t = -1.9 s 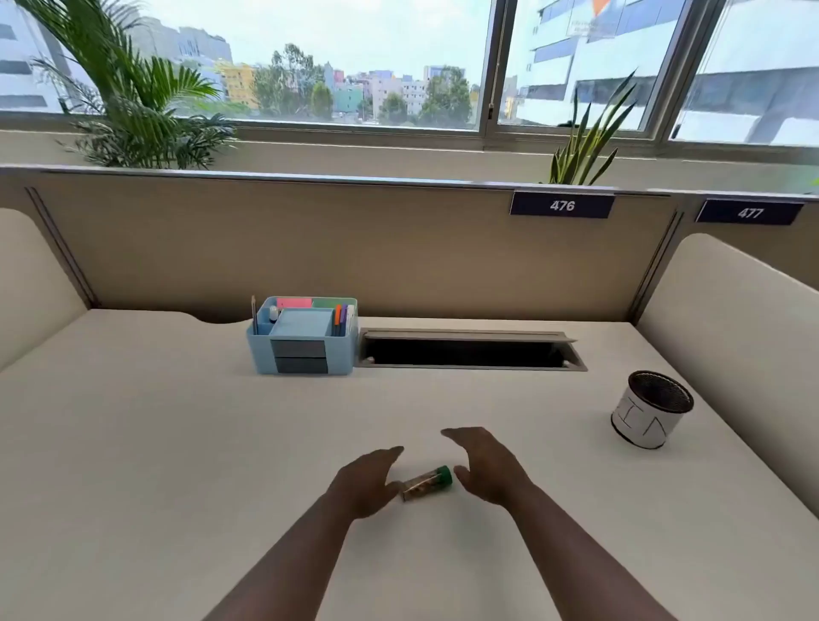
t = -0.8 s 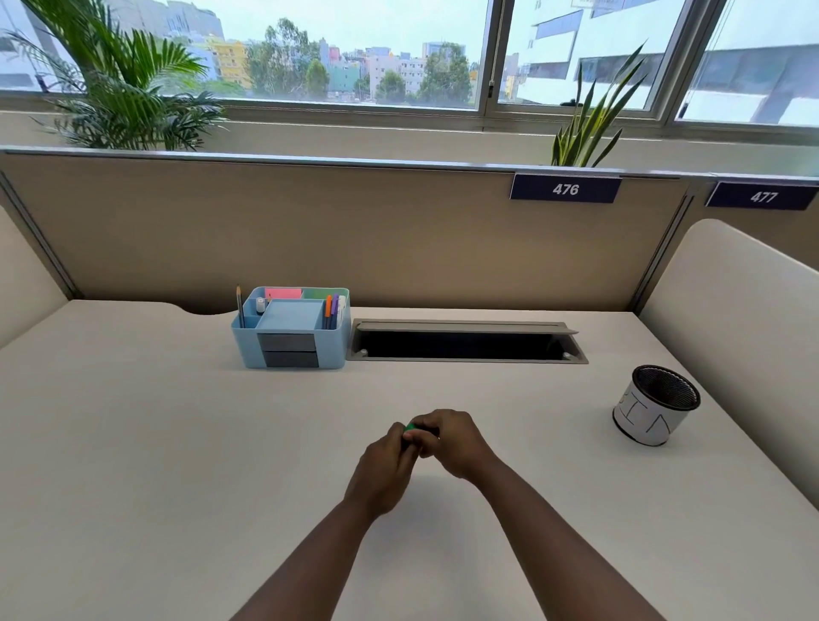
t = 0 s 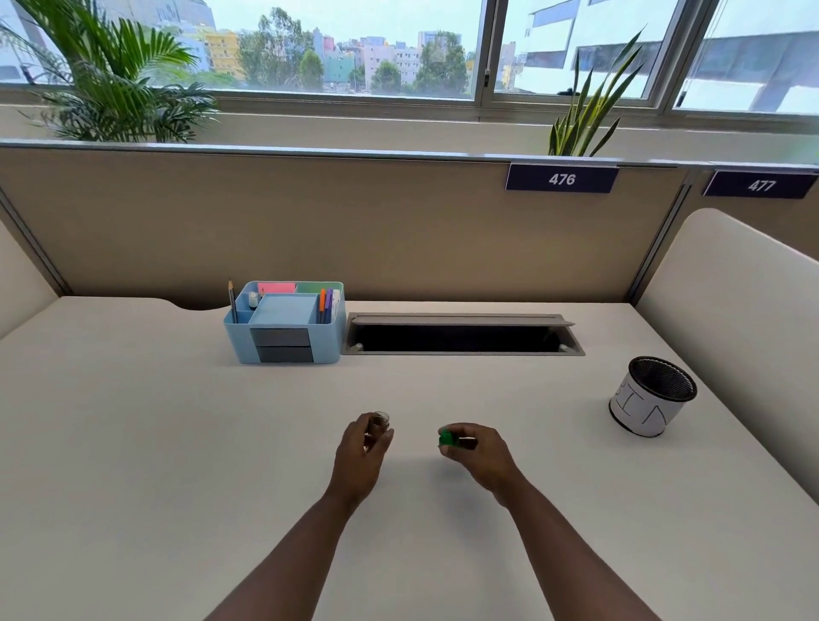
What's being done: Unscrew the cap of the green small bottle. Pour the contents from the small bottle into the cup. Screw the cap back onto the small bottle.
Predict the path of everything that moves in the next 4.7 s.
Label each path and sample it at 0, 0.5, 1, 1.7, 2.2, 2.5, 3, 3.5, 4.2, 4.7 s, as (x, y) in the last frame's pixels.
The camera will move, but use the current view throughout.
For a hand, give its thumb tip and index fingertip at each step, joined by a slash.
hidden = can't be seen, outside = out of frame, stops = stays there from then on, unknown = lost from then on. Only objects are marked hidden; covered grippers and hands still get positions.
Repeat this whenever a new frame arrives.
small clear bottle: (376, 428) (388, 423) (488, 386) (684, 381) (691, 380) (692, 380) (688, 380) (647, 344) (459, 348) (449, 365)
green bottle cap: (447, 438) (456, 468) (462, 468) hidden hidden hidden hidden hidden hidden (528, 357)
left hand: (389, 432)/(390, 421) (402, 432)/(396, 416) (500, 394)/(494, 375) (610, 415)/(621, 369) (617, 413)/(645, 377) (608, 412)/(643, 378) (608, 418)/(645, 379) (644, 355)/(632, 353) (464, 336)/(467, 340) (458, 371)/(457, 367)
right hand: (441, 453)/(438, 436) (449, 487)/(448, 446) (505, 406)/(490, 399) (687, 396)/(686, 390) (694, 390)/(701, 388) (697, 389)/(705, 379) (693, 385)/(697, 363) (655, 362)/(661, 349) (460, 476)/(436, 456) (502, 349)/(501, 341)

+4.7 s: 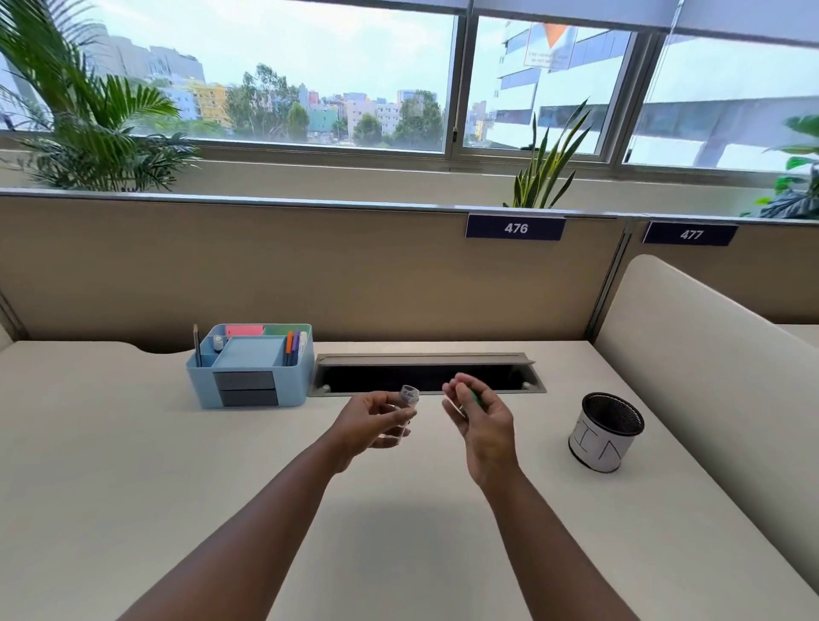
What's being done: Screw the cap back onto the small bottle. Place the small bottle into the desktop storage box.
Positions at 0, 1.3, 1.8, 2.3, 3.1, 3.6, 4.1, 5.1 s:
small clear bottle: (404, 406) (413, 417) (414, 419) (411, 415) (411, 429) (415, 433) (410, 413) (301, 372)
green bottle cap: (473, 397) (427, 401) (428, 408) (431, 401) (428, 418) (428, 420) (419, 398) (304, 351)
left hand: (415, 412)/(414, 408) (420, 382)/(423, 428) (415, 372)/(417, 435) (407, 366)/(411, 437) (424, 380)/(419, 443) (428, 381)/(424, 439) (418, 386)/(415, 418) (218, 408)/(204, 370)
right hand: (455, 389)/(453, 381) (436, 405)/(425, 383) (432, 418)/(425, 397) (435, 419)/(426, 388) (434, 432)/(426, 405) (429, 432)/(427, 410) (426, 411)/(424, 384) (309, 369)/(310, 348)

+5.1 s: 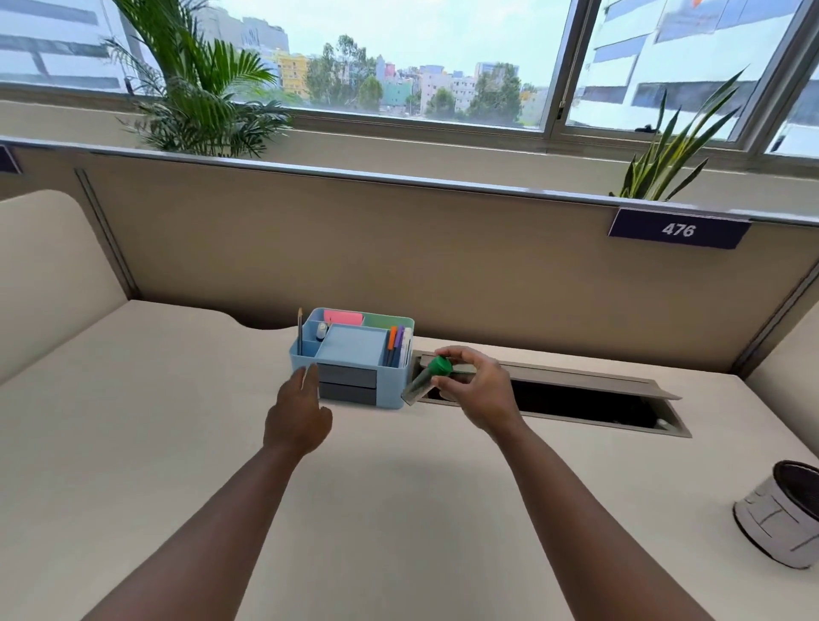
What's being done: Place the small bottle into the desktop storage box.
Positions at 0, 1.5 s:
green bottle cap: (440, 368) (304, 350)
left hand: (323, 407)/(310, 363) (284, 403)/(290, 350)
right hand: (432, 383)/(434, 358) (306, 365)/(306, 339)

